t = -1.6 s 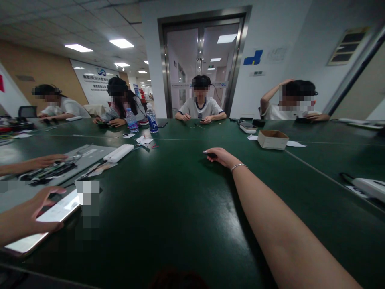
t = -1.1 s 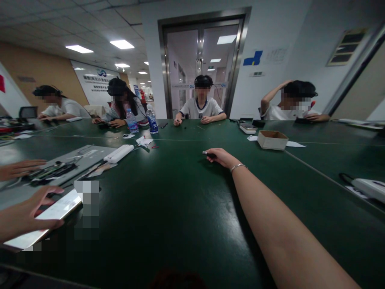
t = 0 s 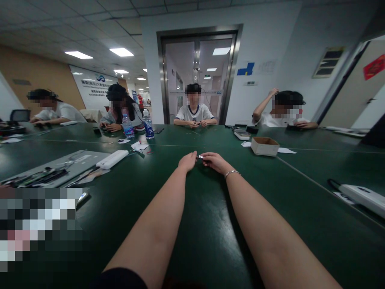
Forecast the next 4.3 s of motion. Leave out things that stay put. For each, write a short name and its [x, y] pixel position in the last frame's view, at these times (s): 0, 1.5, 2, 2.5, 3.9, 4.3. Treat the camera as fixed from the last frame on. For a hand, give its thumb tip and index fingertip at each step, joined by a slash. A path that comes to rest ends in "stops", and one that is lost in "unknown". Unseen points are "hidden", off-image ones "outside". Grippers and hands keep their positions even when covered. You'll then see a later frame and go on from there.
left hand: [198, 148]/[199, 157] [195, 152]/[195, 162] [195, 152]/[195, 161] [197, 153]/[198, 162] [198, 159]/[198, 158] [199, 156]/[199, 156]

